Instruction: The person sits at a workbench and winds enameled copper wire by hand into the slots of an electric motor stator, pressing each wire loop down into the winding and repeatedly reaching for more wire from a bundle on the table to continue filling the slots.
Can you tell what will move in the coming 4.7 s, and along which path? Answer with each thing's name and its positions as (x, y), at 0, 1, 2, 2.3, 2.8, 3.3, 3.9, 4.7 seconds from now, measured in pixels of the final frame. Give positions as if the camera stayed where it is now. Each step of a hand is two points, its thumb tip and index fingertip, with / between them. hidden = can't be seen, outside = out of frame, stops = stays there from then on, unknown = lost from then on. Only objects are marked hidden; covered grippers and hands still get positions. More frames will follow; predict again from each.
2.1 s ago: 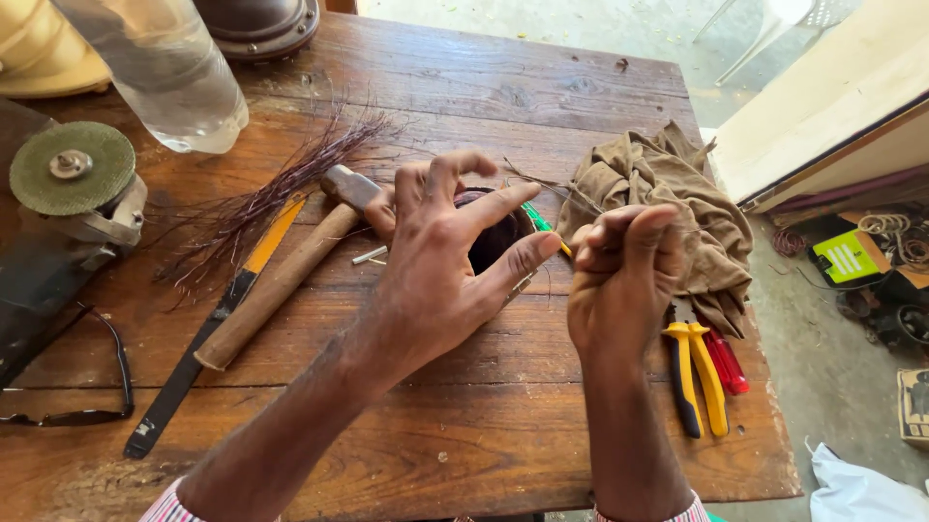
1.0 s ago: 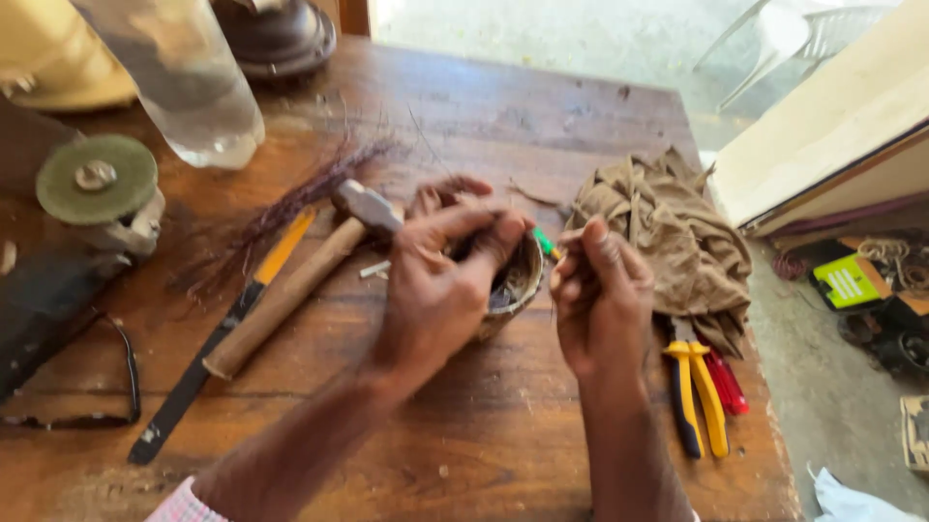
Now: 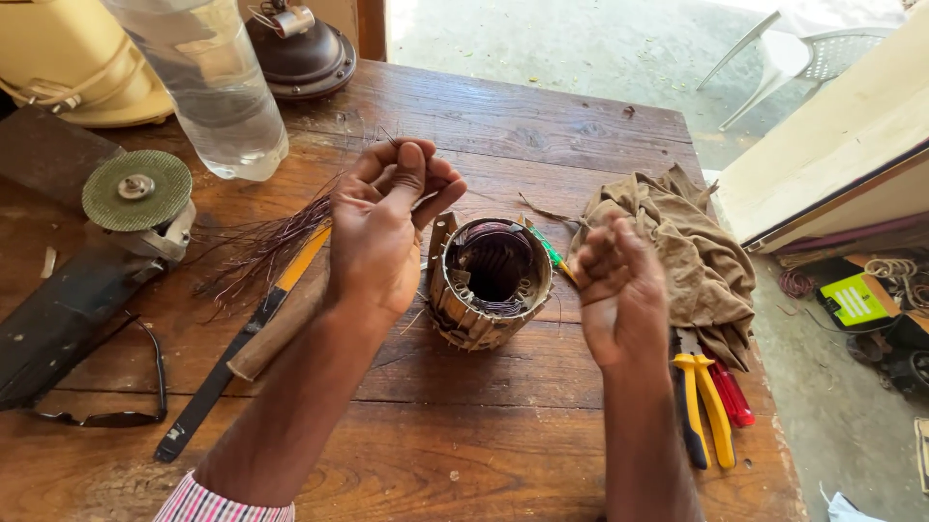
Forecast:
thin copper wire strands: (414, 157) (509, 232) (374, 157) (352, 159) (328, 163) (312, 189) hidden hidden
left hand: (417, 152)/(430, 153) (502, 214)/(490, 168) (350, 107)/(333, 90) (467, 219)/(468, 175) (340, 178)/(339, 171) (336, 202)/(325, 197) (334, 248)/(295, 231) (330, 225)/(313, 210)
right hand: (623, 229)/(616, 221) (534, 266)/(543, 252) (565, 246)/(568, 238) (554, 255)/(559, 244) (550, 257)/(579, 229) stops

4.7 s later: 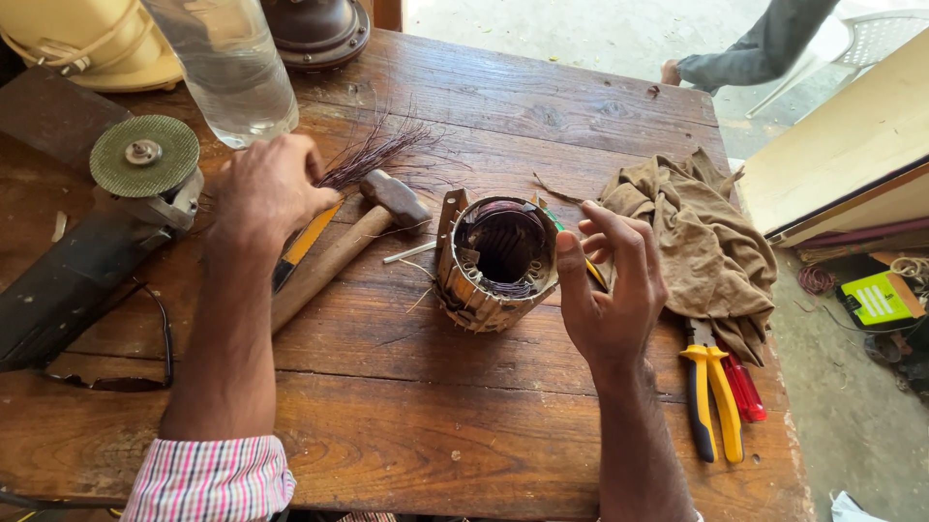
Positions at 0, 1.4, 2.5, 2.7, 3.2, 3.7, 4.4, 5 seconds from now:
left hand: (339, 199)/(322, 183) (487, 284)/(495, 280) (468, 290)/(471, 286) (472, 286)/(474, 280) (475, 284)/(475, 275) (472, 279)/(470, 275) (471, 281)/(469, 272) (458, 283)/(455, 277)
right hand: (564, 235)/(588, 211) (520, 289)/(520, 279) (508, 286)/(511, 273) (508, 284)/(513, 273) (507, 286)/(511, 271) (504, 281)/(505, 270) (501, 291)/(507, 275) (500, 290)/(505, 274)

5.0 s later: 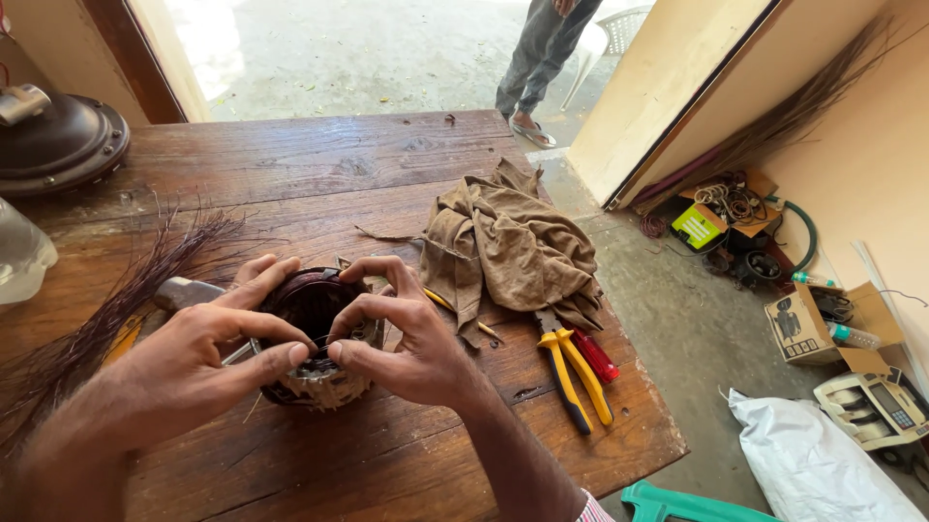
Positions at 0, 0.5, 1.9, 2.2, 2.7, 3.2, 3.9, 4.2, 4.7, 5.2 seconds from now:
thin copper wire strands: hidden hidden hidden hidden (332, 343) (337, 347) (344, 343) (342, 341) (355, 340) (336, 313)
left hand: (300, 363)/(301, 356) (303, 366)/(302, 357) (316, 365)/(317, 363) (319, 368)/(326, 356) (338, 405)/(319, 370) (335, 399)/(320, 377) (335, 378)/(335, 368) (339, 377)/(338, 367) (335, 378)/(353, 354) (321, 345)/(320, 321)
right hand: (332, 358)/(337, 338) (333, 355)/(339, 338) (327, 352)/(340, 328) (336, 351)/(342, 326) (336, 386)/(350, 349) (338, 388)/(351, 350) (346, 375)/(357, 348) (344, 374)/(355, 345) (340, 368)/(363, 343) (334, 319)/(352, 291)

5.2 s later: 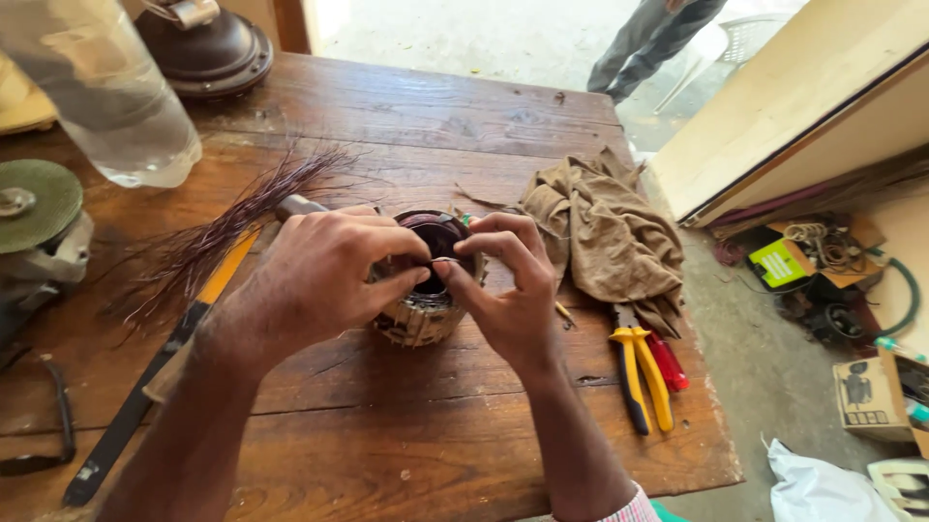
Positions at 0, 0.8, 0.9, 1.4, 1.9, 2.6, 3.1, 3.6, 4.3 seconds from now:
thin copper wire strands: (440, 261) (435, 260) (436, 259) (458, 251) (461, 253) (474, 256) (482, 256) (478, 247) (470, 247)
left hand: (423, 287)/(422, 265) (432, 265)/(431, 204) (428, 256)/(431, 203) (440, 257)/(421, 222) (431, 267)/(429, 264) (424, 267)/(391, 214) (472, 295)/(464, 277) (466, 304)/(464, 286) (451, 301)/(458, 280)
right hand: (437, 266)/(460, 245) (446, 256)/(478, 205) (446, 255)/(476, 207) (461, 252)/(466, 242) (450, 256)/(461, 253) (476, 250)/(466, 249) (502, 250)/(488, 247) (511, 260)/(500, 260) (481, 256)/(473, 254)

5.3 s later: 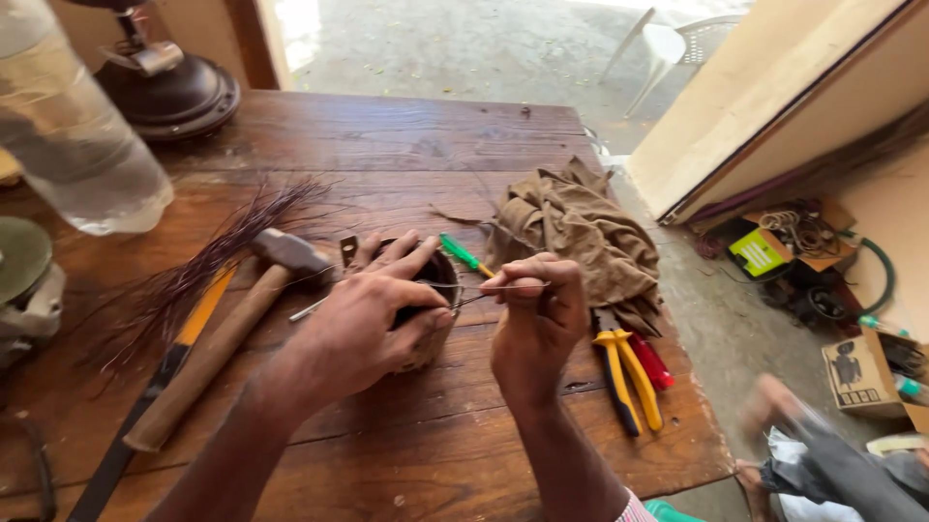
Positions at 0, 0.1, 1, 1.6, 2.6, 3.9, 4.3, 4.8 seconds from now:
thin copper wire strands: (479, 289) (480, 291) (452, 274) (423, 267) (337, 236) (291, 207) (133, 155) (157, 161)
left hand: (446, 327)/(451, 314) (450, 325)/(454, 315) (455, 280)/(466, 246) (418, 255)/(442, 260) (214, 150)/(246, 153) (228, 151)/(181, 95) (61, 119)/(15, 91) (138, 148)/(122, 147)
right hand: (524, 277)/(517, 276) (534, 275)/(532, 277) (457, 281)/(452, 289) (437, 322)/(414, 324) (450, 302)/(435, 296) (464, 282)/(451, 286) (492, 253)/(496, 216) (480, 255)/(486, 219)

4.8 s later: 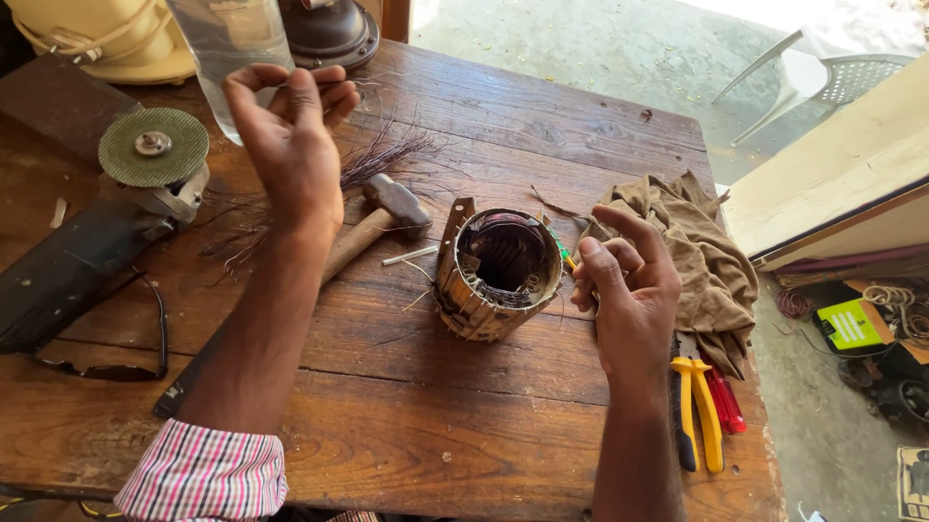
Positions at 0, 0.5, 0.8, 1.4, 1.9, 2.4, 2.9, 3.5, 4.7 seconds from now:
thin copper wire strands: (312, 90) (276, 147) (272, 194) hidden hidden hidden hidden hidden hidden
small strip of insulation paper: hidden hidden hidden hidden (601, 252) (590, 256) (596, 224) (569, 247) (567, 222)
left hand: (301, 75)/(287, 71) (293, 136)/(283, 132) (289, 179)/(285, 175) (295, 214)/(278, 209) (518, 301)/(513, 286) (540, 254)/(541, 248) (512, 274)/(505, 238) (469, 291)/(458, 277) (574, 210)/(575, 189)
right hand: (586, 248)/(599, 214) (582, 249)/(592, 215) (573, 248)/(583, 215) (572, 244)/(583, 216) (584, 240)/(591, 225) (574, 247)/(583, 233) (581, 246)/(591, 237) (563, 237)/(582, 217) (571, 244)/(571, 228)

